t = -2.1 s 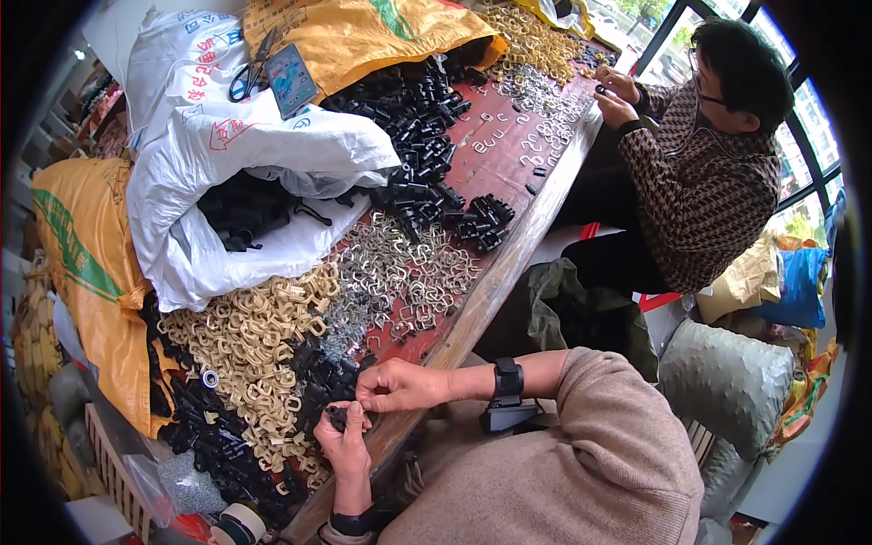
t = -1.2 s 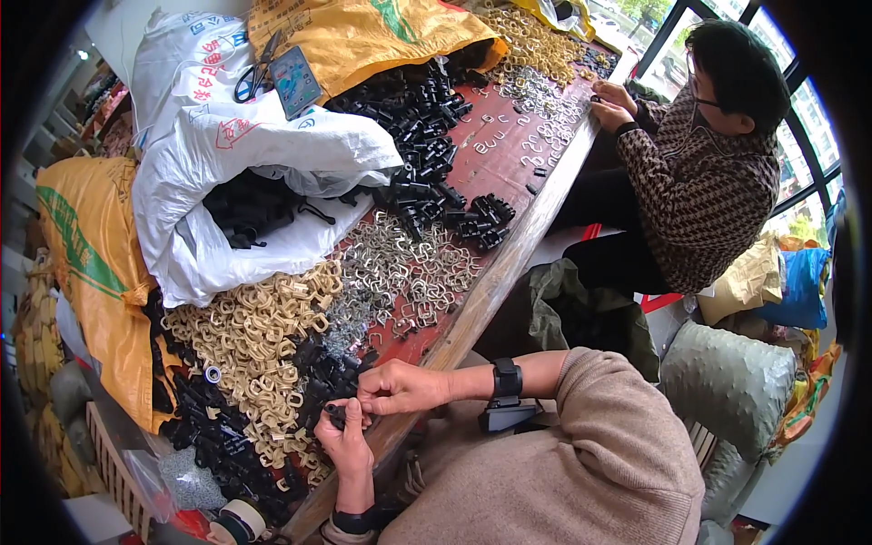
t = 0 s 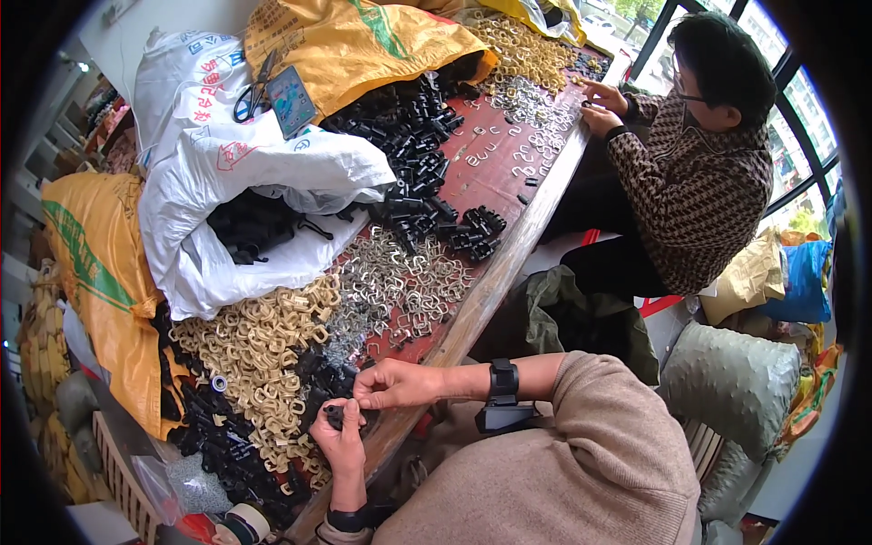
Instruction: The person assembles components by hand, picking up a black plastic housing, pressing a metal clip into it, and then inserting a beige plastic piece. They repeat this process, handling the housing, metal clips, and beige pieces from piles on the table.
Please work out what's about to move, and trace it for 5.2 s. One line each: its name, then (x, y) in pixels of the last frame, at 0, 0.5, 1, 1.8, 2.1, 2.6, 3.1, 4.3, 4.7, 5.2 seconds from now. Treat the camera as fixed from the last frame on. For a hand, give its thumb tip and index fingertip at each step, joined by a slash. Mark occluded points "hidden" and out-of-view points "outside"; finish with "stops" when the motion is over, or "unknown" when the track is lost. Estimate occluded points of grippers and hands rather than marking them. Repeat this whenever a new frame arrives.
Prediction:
black plastic housing: (335, 417) (341, 411) (342, 405) (371, 386) (377, 398) (387, 416) (377, 405) (343, 404) (343, 412) (350, 413)
left hand: (351, 399)/(353, 405) (357, 395)/(359, 400) (357, 389)/(359, 395) (361, 397)/(370, 377) (368, 409)/(379, 393) (387, 425)/(398, 412) (369, 416)/(381, 400) (340, 421)/(346, 402) (340, 431)/(345, 405) (346, 429)/(352, 407)
right hand: (361, 406)/(370, 407) (365, 395)/(373, 401) (373, 383)/(377, 379) (390, 391)/(383, 385) (393, 405)/(384, 399) (400, 420)/(399, 415) (408, 288)/(407, 281) (363, 387)/(355, 384) (365, 391)/(373, 397) (371, 395)/(382, 399)

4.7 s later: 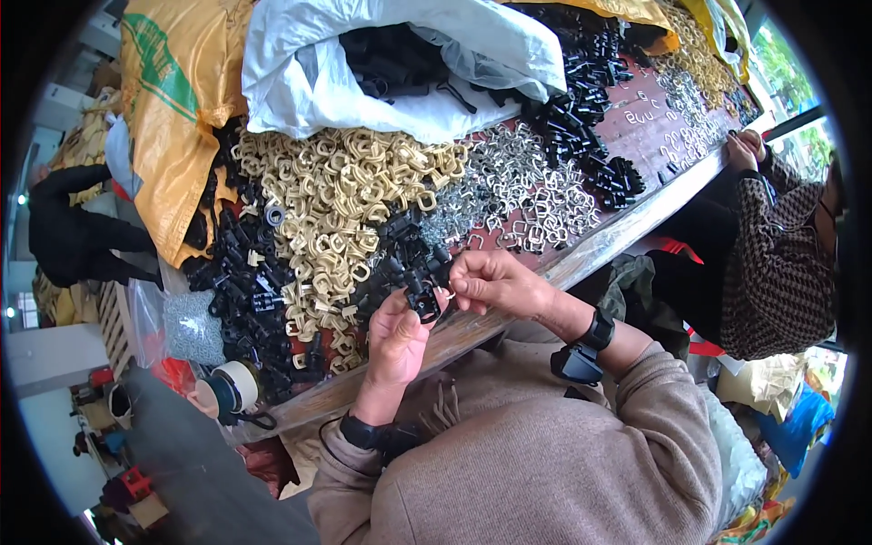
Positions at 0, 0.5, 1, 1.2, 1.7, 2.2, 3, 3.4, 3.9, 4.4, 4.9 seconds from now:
black plastic housing: (422, 296) (429, 300) (440, 299) (452, 302) (456, 299) (456, 315) (427, 310) (431, 301) (446, 319) (444, 325) (441, 333)
beige plastic piece: hidden hidden hidden hidden hidden hidden (435, 170) (452, 277) (443, 312) (439, 317) (440, 324)
left hand: (411, 316)/(425, 289) (417, 317)/(432, 294) (428, 315)/(439, 297) (439, 315)/(450, 298) (443, 310)/(455, 294) (445, 325)/(457, 316) (415, 316)/(426, 307) (420, 306)/(429, 299) (430, 315)/(439, 307) (425, 318)/(437, 311) (421, 322)/(436, 318)
right hand: (457, 282)/(458, 291) (462, 288)/(467, 298) (469, 297)/(475, 300) (472, 308)/(479, 308) (468, 310)/(476, 303) (472, 319)/(476, 303) (441, 191)/(443, 179) (458, 276)/(461, 275) (447, 305)/(454, 311) (444, 308)/(452, 311) (440, 315)/(449, 316)

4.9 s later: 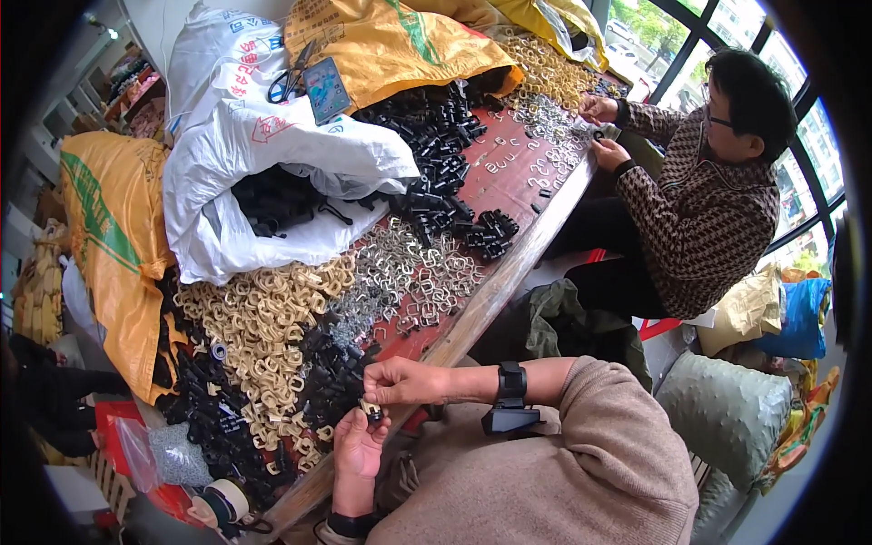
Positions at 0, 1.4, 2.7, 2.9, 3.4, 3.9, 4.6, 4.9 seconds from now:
black plastic housing: (373, 414) (348, 409) (348, 409) (348, 408) (352, 413) (348, 410) (349, 396) (355, 402)
beige plastic piece: (369, 407) (348, 413) (348, 412) (348, 412) (352, 417) (349, 415) (353, 402) (353, 402)
small black plastic button: hidden hidden hidden hidden hidden (355, 350) (358, 392) (356, 400)
right hand: (363, 399)/(373, 398) (411, 299)/(412, 291) (352, 307)/(348, 297) (369, 325)/(364, 317) (368, 353)/(364, 341) (363, 353)/(364, 345) (365, 387)/(351, 382) (362, 402)/(348, 392)

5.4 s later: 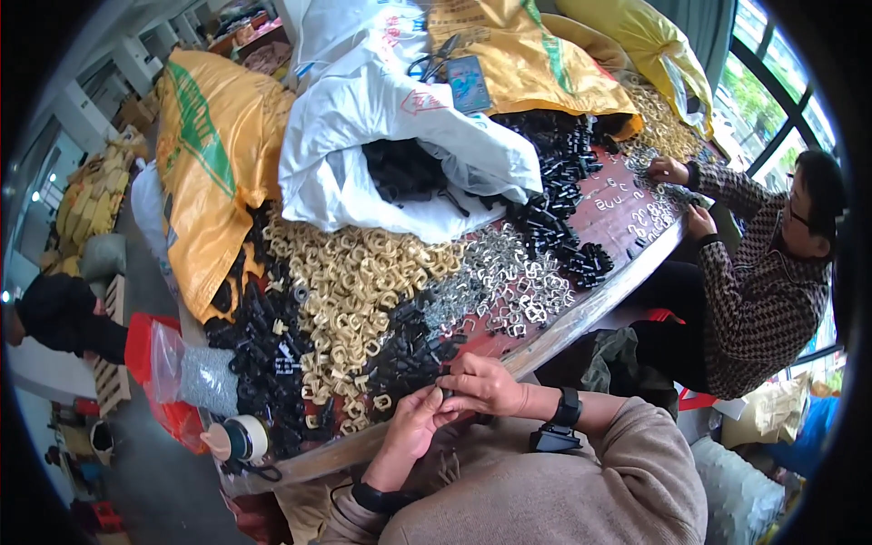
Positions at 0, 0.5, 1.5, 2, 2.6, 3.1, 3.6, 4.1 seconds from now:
black plastic housing: (446, 392) (417, 387) (411, 392) (409, 393) (407, 393) (406, 392) (409, 393) (411, 387)
beige plastic piece: (420, 385) (415, 388) (411, 394) (409, 396) (407, 398) (404, 396) (408, 396) (410, 391)
black handle with strap: hidden hidden (443, 230) (493, 238) (492, 296) (440, 370) (440, 380) (447, 376)
left hand: (435, 393)/(446, 386) (403, 382)/(418, 381) (403, 388)/(409, 381) unknown
right hand: (447, 403)/(441, 381) (425, 270)/(431, 261) (452, 241)/(460, 222) (508, 242)/(501, 226) (501, 279)/(481, 287) (438, 372)/(431, 377) (442, 388)/(432, 376) (448, 388)/(439, 374)

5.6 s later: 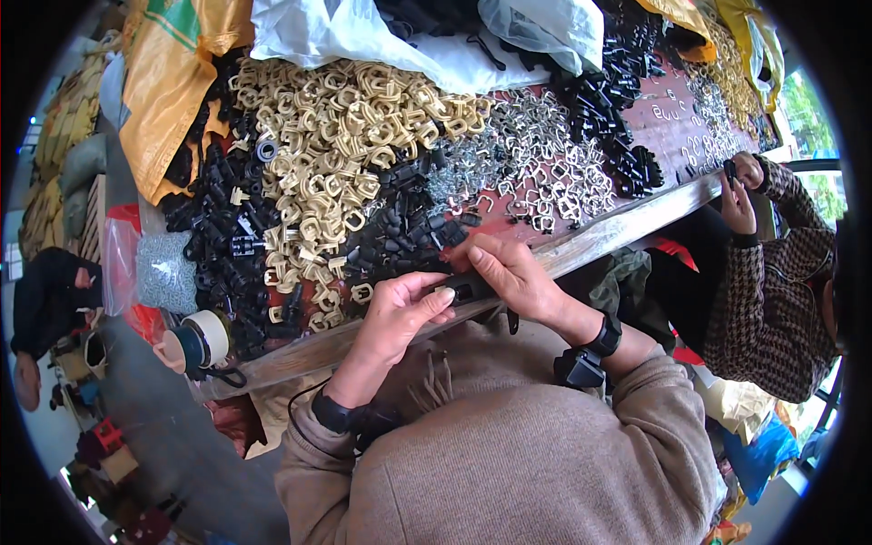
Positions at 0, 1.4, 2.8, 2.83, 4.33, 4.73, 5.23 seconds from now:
left hand: (448, 293)/(450, 277) (462, 313)/(447, 255) (309, 295)/(286, 275) (311, 297)/(290, 277) (407, 306)/(400, 297) (404, 306)/(395, 300) (404, 309)/(393, 308)
right hand: (472, 255)/(460, 260) (514, 302)/(437, 259) (639, 316)/(643, 309) (633, 311)/(635, 305) (410, 294)/(409, 302) (409, 299)/(410, 311) (411, 304)/(416, 316)

